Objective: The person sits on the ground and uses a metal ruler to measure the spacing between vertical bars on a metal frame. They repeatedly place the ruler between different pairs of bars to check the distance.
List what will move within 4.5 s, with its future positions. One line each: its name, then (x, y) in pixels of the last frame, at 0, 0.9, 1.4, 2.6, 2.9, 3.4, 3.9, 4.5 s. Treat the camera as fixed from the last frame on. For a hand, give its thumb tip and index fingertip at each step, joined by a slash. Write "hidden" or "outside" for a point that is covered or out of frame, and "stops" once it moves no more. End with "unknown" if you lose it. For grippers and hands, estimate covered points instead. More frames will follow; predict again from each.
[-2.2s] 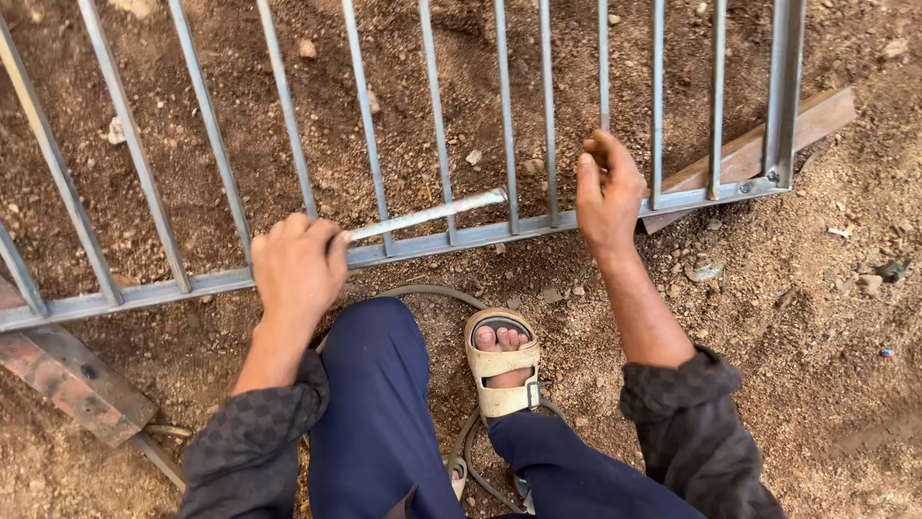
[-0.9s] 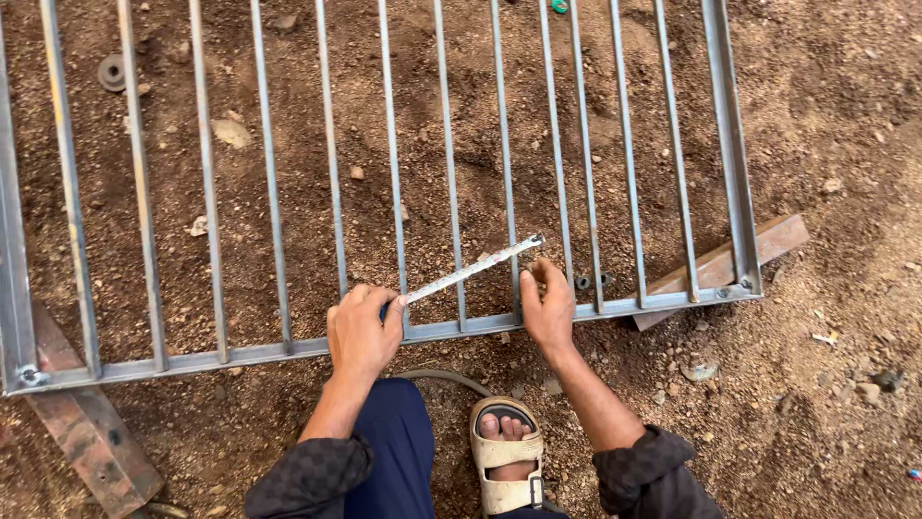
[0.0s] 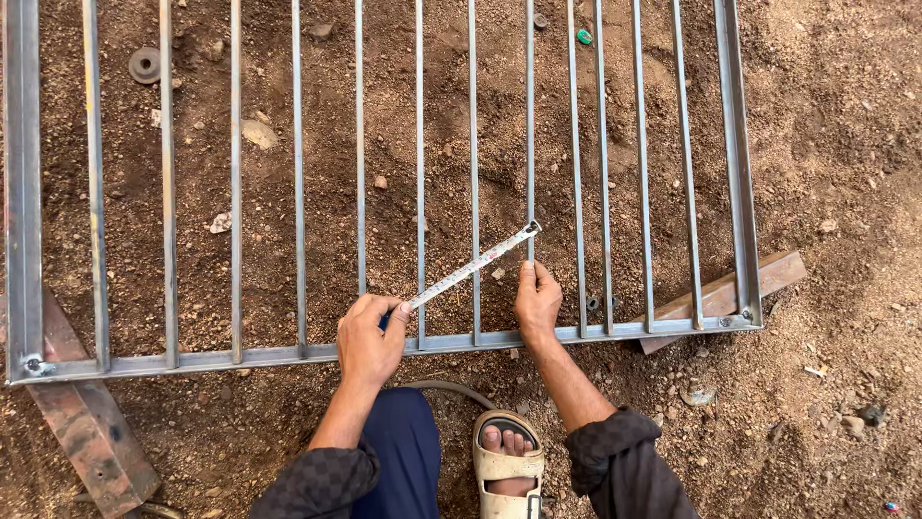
tape measure with extended blade: (461, 272) (445, 271) (440, 269) (498, 311) stops
thin steel bar: (530, 159) (532, 156) (529, 159) (517, 215) stops
thin steel bar: (576, 159) (576, 159) (576, 159) (580, 212) (581, 215) (583, 219) stops
left hand: (405, 305)/(401, 308) (393, 305)/(389, 308) (389, 306)/(386, 309) (443, 312)/(436, 310) stops
right hand: (528, 265)/(521, 267) (530, 269)/(528, 267) (530, 270)/(529, 268) (578, 288)/(581, 279) stops

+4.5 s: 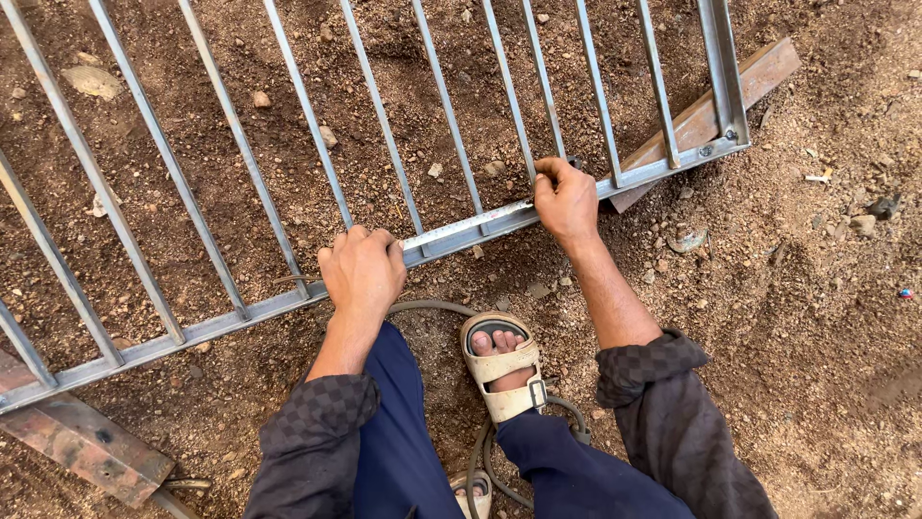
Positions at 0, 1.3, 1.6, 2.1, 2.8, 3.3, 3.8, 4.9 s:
tape measure with extended blade: (455, 229) (558, 258) (485, 226) (479, 248) (493, 241) (503, 232) stops
thin steel bar: (511, 98) hidden hidden (545, 93) stops
thin steel bar: (546, 87) (546, 87) (546, 87) (546, 87) (576, 88) (571, 89) (573, 96) (575, 103)
thin steel bar: (599, 92) hidden hidden (599, 4) (624, 90) stops
left hand: (394, 245)/(386, 243) (502, 278)/(502, 275) (416, 282)/(419, 270) (418, 278)/(411, 279) (430, 263)/(418, 261) (444, 246)/(429, 245) stops
right hand: (545, 177)/(539, 165) (477, 168)/(493, 156) (491, 161)/(499, 151) (571, 177)/(584, 173) (598, 162)/(593, 158) (571, 175)/(574, 160) (574, 174)/(574, 157) (578, 171)/(578, 154)

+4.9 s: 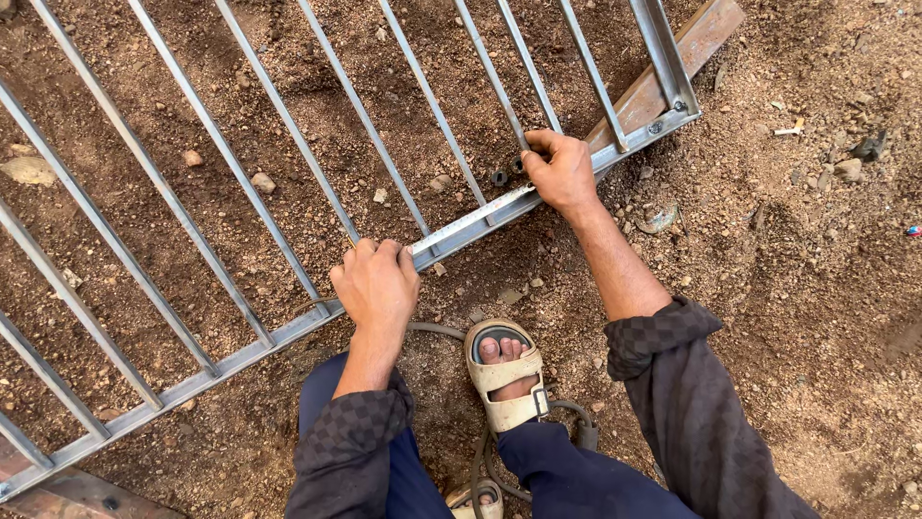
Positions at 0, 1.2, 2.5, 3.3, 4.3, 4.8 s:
tape measure with extended blade: (461, 223) (485, 200) (502, 198) stops
thin steel bar: (498, 89) (495, 68) stops
thin steel bar: (534, 76) (524, 45) (546, 65) (549, 69) (565, 56) (565, 56)
thin steel bar: (594, 76) (594, 76) (594, 76) (594, 76) (603, 46) (611, 34)
left hand: (403, 250)/(392, 250) (423, 230)/(414, 232) (446, 222)/(432, 225) (449, 220)/(438, 220) (438, 224)/(424, 227) (441, 226)/(428, 225)
right hand: (528, 154)/(526, 137) (554, 151)/(566, 144) (577, 144)/(569, 124) (567, 137)/(576, 130) (604, 122)/(611, 123) (621, 108)/(627, 114)

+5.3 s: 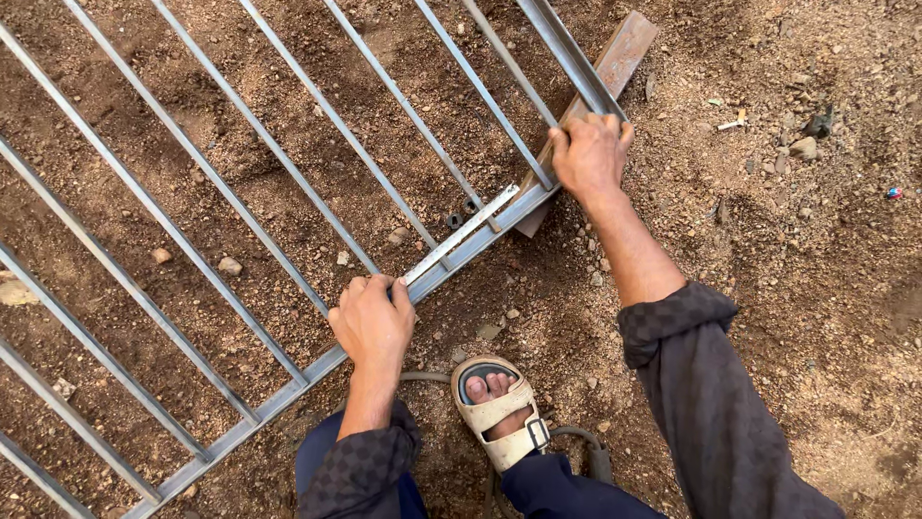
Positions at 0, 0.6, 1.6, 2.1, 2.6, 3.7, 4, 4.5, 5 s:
tape measure with extended blade: (452, 241) (453, 242) (464, 233) (464, 234) (469, 233) (504, 189) (505, 188) (509, 189) (525, 156)
thin steel bar: (483, 94) (483, 94) (489, 110) (487, 109) (488, 102) (513, 65) stops
thin steel bar: (519, 74) (523, 76) (499, 86) stops
left hand: (398, 281)/(389, 283) (399, 282)/(390, 284) (412, 268)/(402, 270) (410, 272)/(399, 276) (414, 268)/(403, 271) (448, 221)/(435, 222) (450, 220)/(434, 221) (451, 224)/(437, 228) (471, 198)/(456, 191)
right hand: (553, 131)/(567, 137) (560, 128)/(567, 134) (531, 185)/(545, 174) (537, 186)/(544, 178) (557, 174)/(555, 168) (576, 155)/(595, 154) stops

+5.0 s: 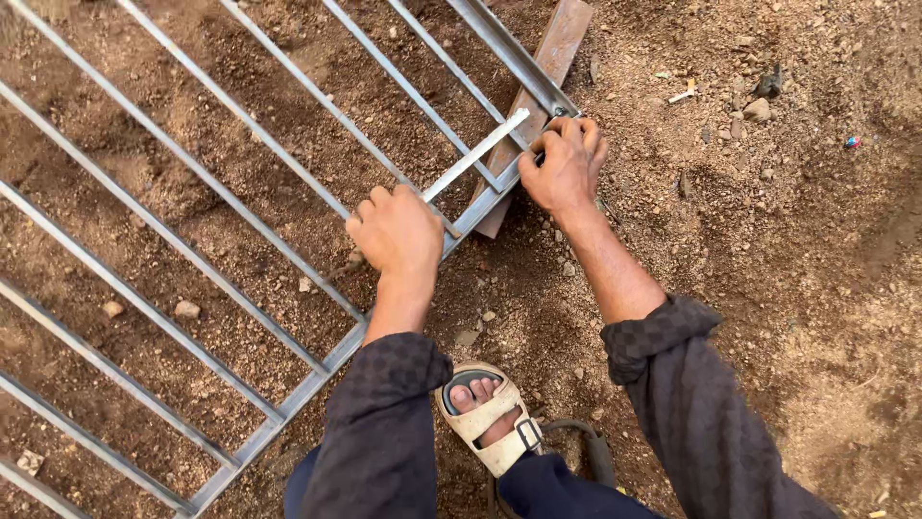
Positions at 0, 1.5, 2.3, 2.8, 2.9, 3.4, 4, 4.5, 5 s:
tape measure with extended blade: (468, 161) outside outside (69, 518) (64, 518) (100, 481) (109, 458) (97, 460) (95, 464)
left hand: (421, 210)/(405, 205) outside outside outside outside outside outside stops
right hand: (528, 158)/(537, 153) outside outside (121, 469)/(125, 441) (119, 469)/(126, 439) (135, 448)/(149, 417) (131, 425)/(140, 393) (120, 422)/(125, 392) (120, 429)/(134, 397)

